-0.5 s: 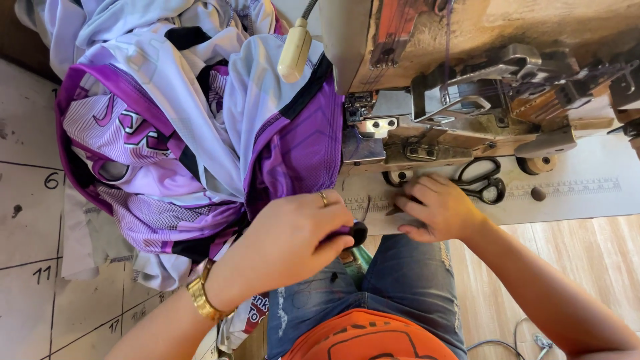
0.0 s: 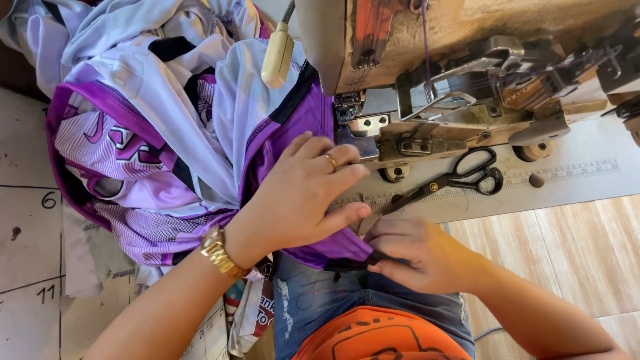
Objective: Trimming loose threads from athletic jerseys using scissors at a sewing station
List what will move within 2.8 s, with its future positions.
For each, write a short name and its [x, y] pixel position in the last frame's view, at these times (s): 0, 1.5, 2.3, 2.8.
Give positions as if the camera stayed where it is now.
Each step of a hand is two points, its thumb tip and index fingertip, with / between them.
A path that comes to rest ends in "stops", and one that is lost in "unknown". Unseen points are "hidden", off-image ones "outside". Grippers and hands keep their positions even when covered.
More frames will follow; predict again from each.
purple, black and white jersey: [298, 165] [284, 150] [290, 141] [286, 138]
left hand: [369, 213]/[362, 180] [332, 144]/[308, 108] [333, 117]/[338, 69] [327, 106]/[328, 76]
right hand: [368, 264]/[380, 260] [377, 207]/[357, 199] [371, 166]/[345, 161] [367, 164]/[341, 162]

